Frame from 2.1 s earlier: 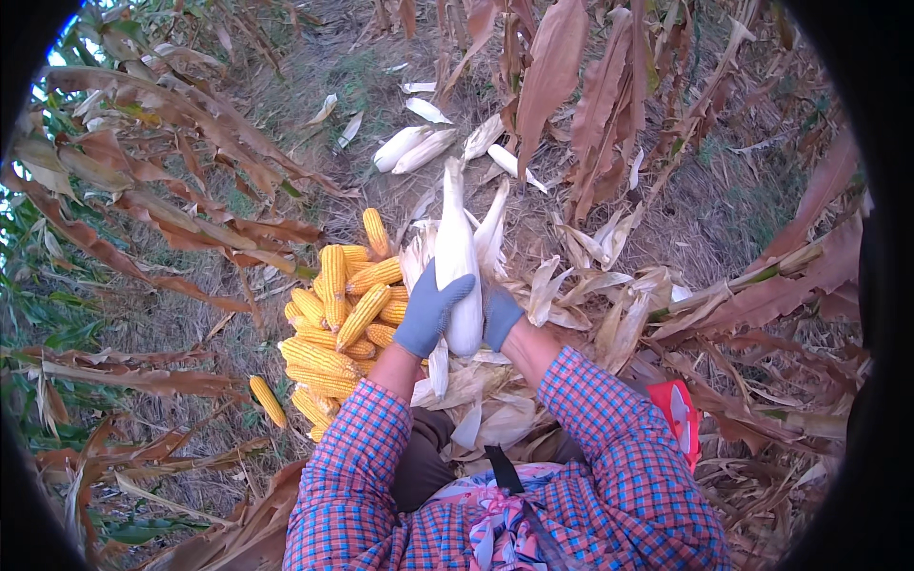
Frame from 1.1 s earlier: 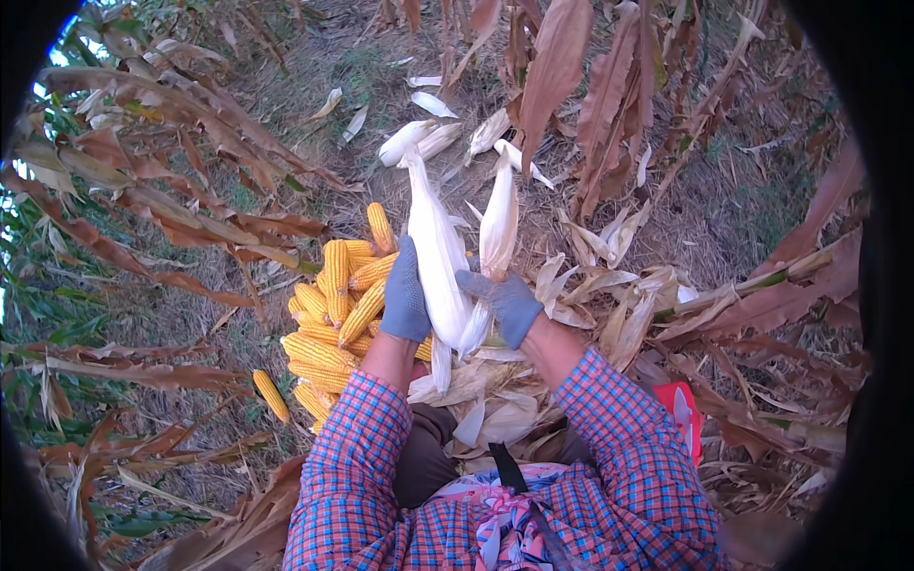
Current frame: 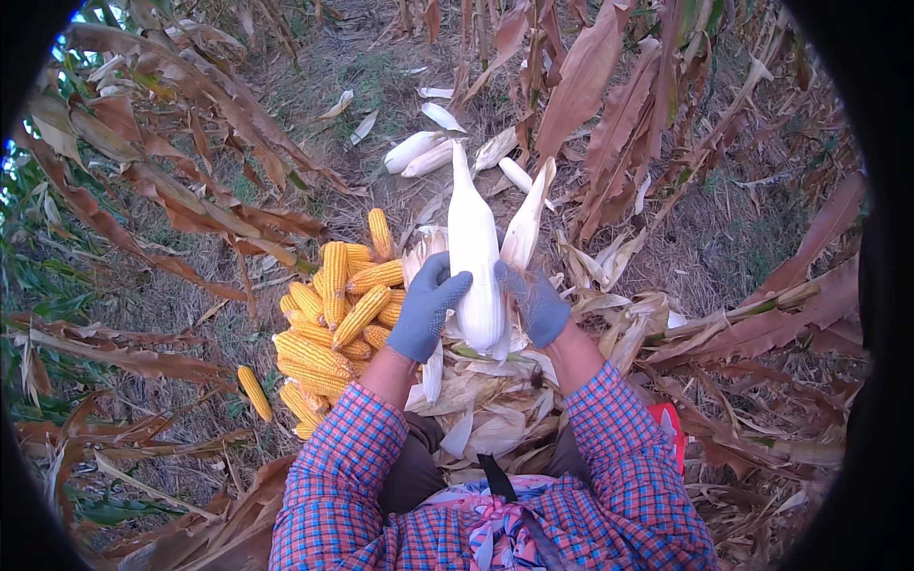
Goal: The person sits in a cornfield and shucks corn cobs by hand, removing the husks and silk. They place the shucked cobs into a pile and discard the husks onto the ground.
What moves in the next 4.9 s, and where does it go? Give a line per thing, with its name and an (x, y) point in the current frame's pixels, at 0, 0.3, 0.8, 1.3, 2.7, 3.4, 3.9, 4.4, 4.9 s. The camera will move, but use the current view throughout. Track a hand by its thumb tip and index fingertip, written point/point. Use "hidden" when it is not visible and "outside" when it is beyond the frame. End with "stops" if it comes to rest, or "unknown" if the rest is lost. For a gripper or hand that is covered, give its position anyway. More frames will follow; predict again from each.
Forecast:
corn cob in white husk: (474, 257) (501, 255) (490, 267) (484, 260) (468, 269) (451, 275) (359, 283) (381, 283) (280, 308)
bunch of tan outer husk leaves: (524, 228) (543, 230) (521, 234) (525, 225) (502, 249) (495, 248) (486, 271) (520, 276) (359, 517)
left hand: (471, 280)/(467, 259) (487, 288)/(477, 255) (484, 287)/(473, 266) (482, 287)/(469, 275) (478, 290)/(465, 264) (457, 285)/(453, 252) (318, 253)/(334, 248) (347, 255)/(372, 255) (303, 294)/(295, 300)
right hand: (492, 268)/(488, 254) (513, 250)/(491, 246) (509, 251)/(474, 249) (511, 248)/(485, 248) (474, 279)/(471, 267) (475, 271)/(461, 265) (487, 269)/(468, 285) (506, 288)/(483, 307) (382, 465)/(364, 442)

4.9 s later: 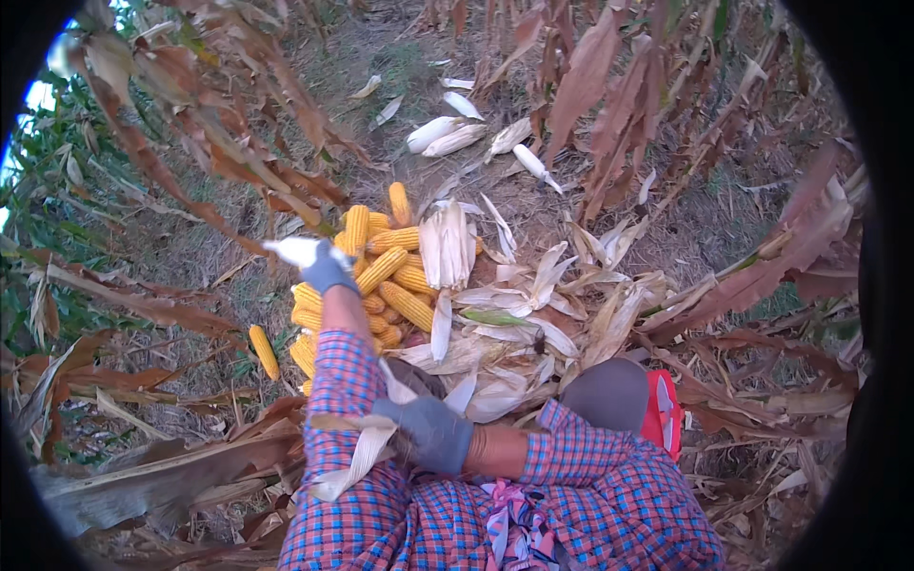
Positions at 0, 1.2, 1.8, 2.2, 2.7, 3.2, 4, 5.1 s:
corn cob in white husk: (307, 254) (418, 195) (492, 210) (498, 216) (492, 230) (492, 230) (483, 223) (486, 216)
left hand: (332, 242)/(322, 249) (405, 199)/(422, 207) (475, 226)/(481, 230) (470, 219)/(505, 242) (467, 232)/(479, 238) (479, 227)/(493, 237) (458, 220)/(495, 236) (478, 227)/(484, 218)
right hand: (393, 388)/(378, 364) (473, 209)/(468, 213) (514, 183)/(515, 180) (524, 185)/(511, 174) (517, 192)/(517, 192) (506, 200)/(502, 196) (502, 214)/(492, 188) (506, 216)/(510, 210)

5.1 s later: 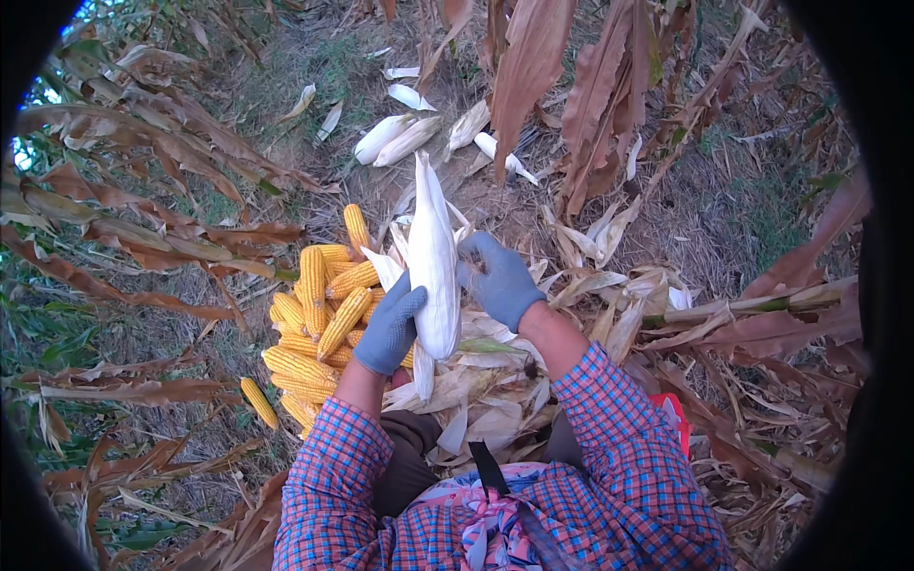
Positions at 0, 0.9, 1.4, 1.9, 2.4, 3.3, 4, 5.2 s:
corn cob in white husk: (434, 267) (447, 293) (454, 307) (453, 295) (445, 303) (453, 289) (379, 284) (431, 303)
left hand: (423, 291)/(434, 266) (433, 307)/(457, 296) (434, 313)/(461, 305) (449, 292)/(447, 269) (425, 279)/(426, 267) (441, 279)/(447, 273) (293, 264)/(309, 280) (410, 278)/(434, 272)
right hand: (458, 265)/(463, 252) (467, 239)/(456, 231) (483, 230)/(455, 237) (462, 254)/(459, 253) (440, 276)/(439, 265) (470, 233)/(458, 242) (590, 193)/(595, 191) (438, 259)/(431, 238)

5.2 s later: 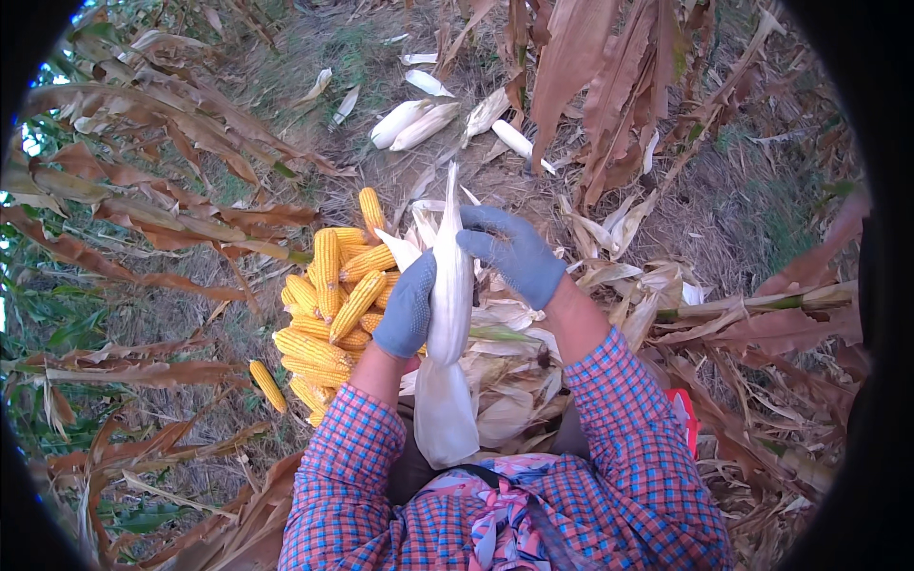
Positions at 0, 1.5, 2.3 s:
left hand: (431, 260)/(454, 254) (476, 281)/(461, 260) (448, 268)/(460, 254)
right hand: (461, 241)/(453, 219) (473, 238)/(472, 234) (475, 243)/(471, 228)

